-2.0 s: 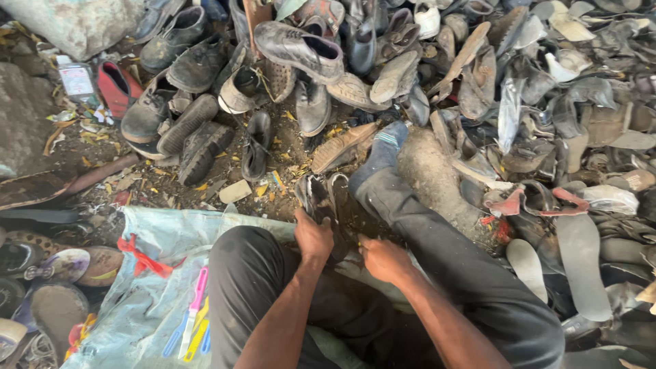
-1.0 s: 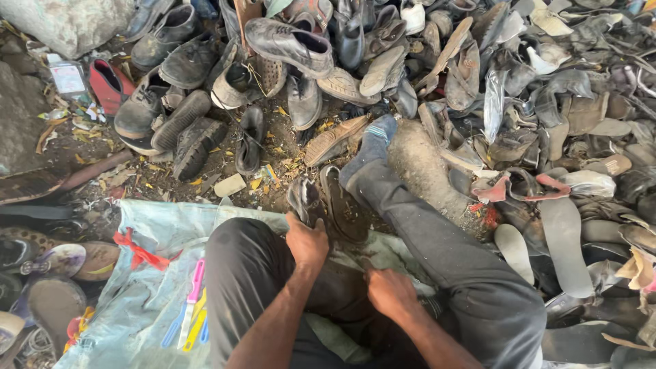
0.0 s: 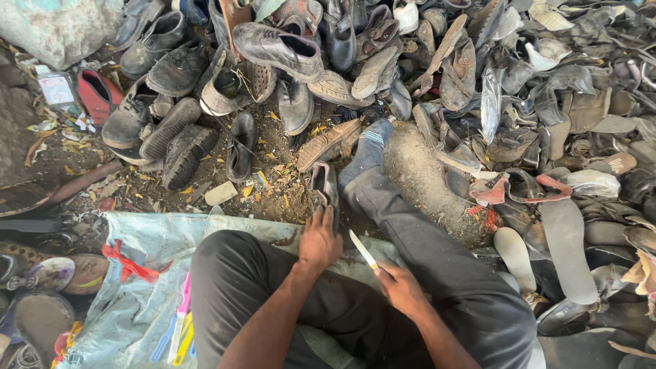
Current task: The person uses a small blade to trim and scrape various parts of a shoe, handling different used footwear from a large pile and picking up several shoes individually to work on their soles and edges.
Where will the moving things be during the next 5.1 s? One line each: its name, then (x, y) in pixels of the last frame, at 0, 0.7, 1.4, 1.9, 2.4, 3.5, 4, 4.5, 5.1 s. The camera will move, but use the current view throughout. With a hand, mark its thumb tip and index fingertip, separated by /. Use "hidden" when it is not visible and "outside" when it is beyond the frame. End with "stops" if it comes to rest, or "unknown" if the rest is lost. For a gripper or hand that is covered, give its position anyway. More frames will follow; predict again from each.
yellow-handled knife: (367, 255) (369, 234) (328, 229) (355, 226) (351, 226) hidden hidden (335, 220) (351, 214)
dark brown shoe upper: (324, 189) (298, 186) (456, 132) hidden hidden hidden hidden hidden hidden
brown shoe sole: (333, 207) (333, 207) (333, 207) (319, 198) (251, 207) hidden hidden hidden hidden
small black shoe: (240, 147) (240, 147) (240, 147) (240, 147) (240, 147) (214, 134) (201, 161) (244, 156) (288, 197)
left hand: (339, 234)/(327, 202) (298, 209)/(289, 193) (441, 210)/(454, 181) (313, 199)/(304, 207) (230, 208)/(235, 208) (220, 163)/(210, 154) (222, 165)/(216, 162) (253, 176)/(247, 171) (297, 200)/(294, 193)
right hand: (375, 268)/(371, 262) (377, 253)/(373, 244) (350, 256)/(349, 254) (360, 244)/(361, 237) (356, 245)/(359, 234) unknown

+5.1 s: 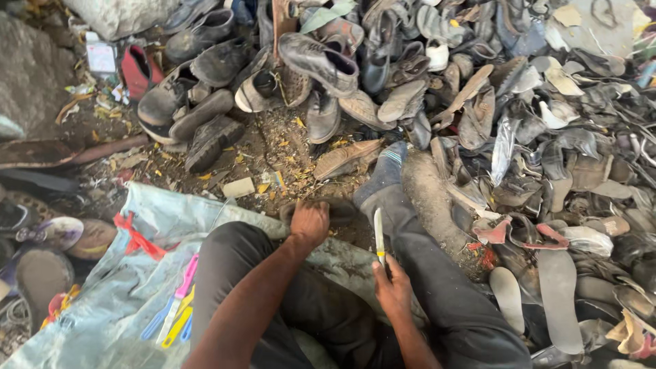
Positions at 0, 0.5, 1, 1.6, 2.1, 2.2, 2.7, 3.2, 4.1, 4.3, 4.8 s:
yellow-handled knife: (380, 241) (354, 256) (346, 232) (344, 226) (346, 240) (342, 249) (330, 249) (331, 248) (364, 263) (370, 260) (368, 257)
small black shoe: (320, 212) (321, 212) (326, 210) (332, 209) (339, 207) (338, 208) (336, 207) (337, 209) (341, 216) (339, 207) (336, 208)
left hand: (325, 216)/(322, 209) (332, 217)/(329, 203) (332, 215)/(332, 203) (335, 216)/(332, 206) (339, 214)/(329, 199) (337, 215)/(328, 201) (336, 213)/(327, 200) (336, 213)/(326, 203) (397, 310)/(411, 287) (345, 226)/(339, 211) (333, 225)/(330, 215)
right hand: (374, 265)/(375, 257) (355, 278)/(357, 264) (351, 256)/(355, 238) (348, 262)/(352, 237) (345, 253)/(345, 245) (341, 259)/(344, 248) (329, 265)/(328, 270) (327, 265)/(322, 269) (368, 280)/(373, 265) (374, 279)/(373, 269) (369, 276)/(371, 266)

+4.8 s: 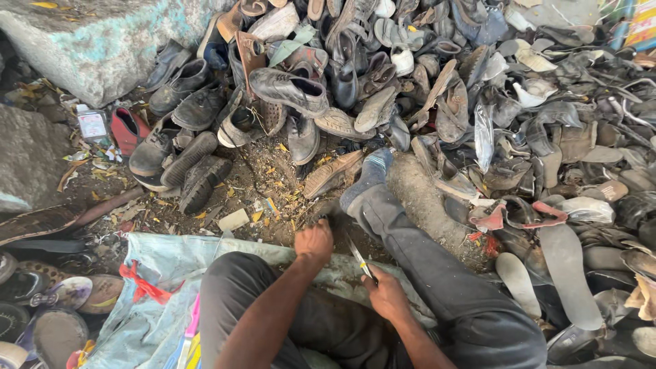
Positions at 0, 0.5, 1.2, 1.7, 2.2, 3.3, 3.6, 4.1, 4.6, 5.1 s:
yellow-handled knife: (361, 260) (362, 256) (339, 266) (344, 274) (352, 277) (359, 294) (349, 279) (346, 278) (341, 276) (356, 267)
small black shoe: (323, 217) (323, 217) (330, 218) (338, 230) (346, 240) (358, 238) (353, 237) (351, 238) (353, 235) (333, 241)
left hand: (324, 234)/(321, 226) (338, 230)/(326, 224) (337, 230)/(327, 225) (347, 231)/(342, 235) (344, 226)/(342, 228) (350, 265)/(362, 253) (357, 259)/(348, 253) (359, 247)/(349, 248) (360, 266)/(361, 251) (345, 250)/(342, 245)
right hand: (363, 278)/(365, 269) (365, 273)/(366, 263) (339, 273)/(338, 264) (342, 284)/(343, 276) (347, 293)/(350, 283) (351, 311)/(352, 300) (340, 288)/(338, 287) (338, 284)/(334, 284) (332, 276)/(330, 276) (358, 277)/(359, 271)

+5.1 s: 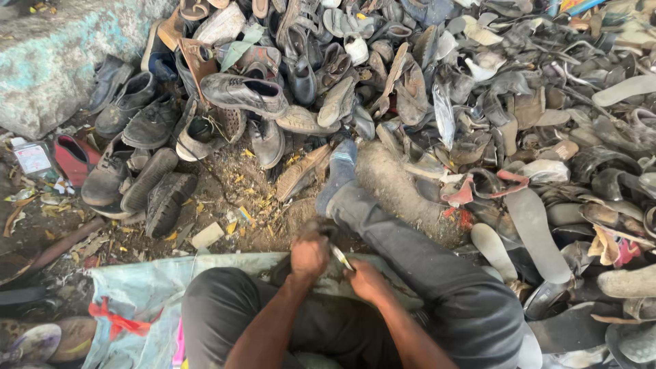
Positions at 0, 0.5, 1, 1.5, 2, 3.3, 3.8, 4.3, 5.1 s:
yellow-handled knife: (342, 258) (331, 239) (333, 254) (334, 262) (335, 272) (332, 260) (334, 266) (330, 285) (315, 289)
small black shoe: (316, 238) (310, 225) (310, 231) (309, 232) (307, 231) (307, 214) (309, 214) (309, 224) (308, 233)
left hand: (329, 245)/(326, 239) (318, 225)/(311, 224) (319, 224)/(315, 227) (314, 223)/(315, 222) (310, 220)/(311, 219) (321, 235)/(310, 231) (323, 234)/(315, 236) (319, 229)/(320, 229) (295, 226)/(296, 229)
right hand: (345, 268)/(346, 262) (337, 258)/(338, 250) (337, 267)/(339, 253) (340, 277)/(340, 260) (341, 288)/(337, 279) (339, 271)/(341, 268) (342, 281)/(342, 275) (338, 306)/(342, 293) (311, 313)/(320, 307)

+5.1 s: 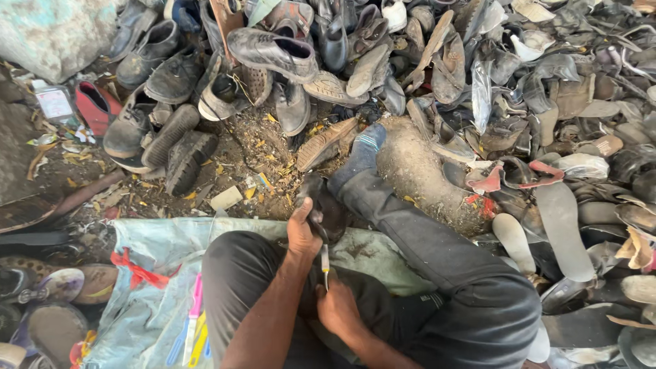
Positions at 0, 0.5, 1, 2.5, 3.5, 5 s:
yellow-handled knife: (325, 264) (348, 211) (339, 173) (338, 218) (324, 205) (351, 228)
small black shoe: (323, 208) (283, 199) (295, 191) (297, 185) (288, 186) (286, 190)
grey insole: hidden (341, 179) (325, 178) hidden hidden hidden
left hand: (310, 200)/(311, 203) (303, 213)/(291, 203) (314, 206)/(290, 204) (310, 204)/(298, 194) (306, 202)/(297, 203) (302, 206)/(291, 207)
right hand: (320, 288)/(329, 282) (344, 234)/(355, 228) (346, 196)/(353, 183) (343, 227)/(342, 221) (330, 213)/(330, 209) (361, 243)/(356, 231)

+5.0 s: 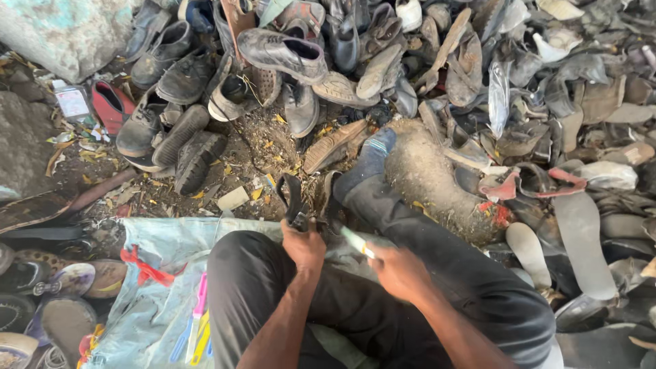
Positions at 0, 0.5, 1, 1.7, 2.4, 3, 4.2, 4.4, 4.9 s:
yellow-handled knife: (359, 244) (350, 259) (368, 279) (376, 233) (341, 240) (339, 241) (343, 243) (340, 238) (355, 221)
tan studded sole: (265, 86) (265, 86) (265, 86) (265, 86) (265, 86) (291, 128) hidden hidden hidden
dark shoe with chunky tread: (199, 161) (199, 161) (199, 161) (199, 161) (199, 161) (199, 161) (200, 150) (249, 180) (302, 194)
left hand: (309, 219)/(298, 220) (287, 216)/(271, 208) (375, 229)/(376, 204) (325, 223)/(326, 225) (260, 145)/(248, 138) (305, 151)/(301, 151) (208, 167)/(191, 163) (277, 183)/(263, 172) (285, 194)/(286, 185)
right hand: (369, 259)/(364, 247) (358, 263)/(355, 262) (371, 289)/(369, 274) (384, 255)/(382, 246) (347, 260)/(356, 251) (348, 262)/(355, 253) (351, 262)/(354, 250) (350, 258)/(354, 252) (362, 246)/(366, 248)

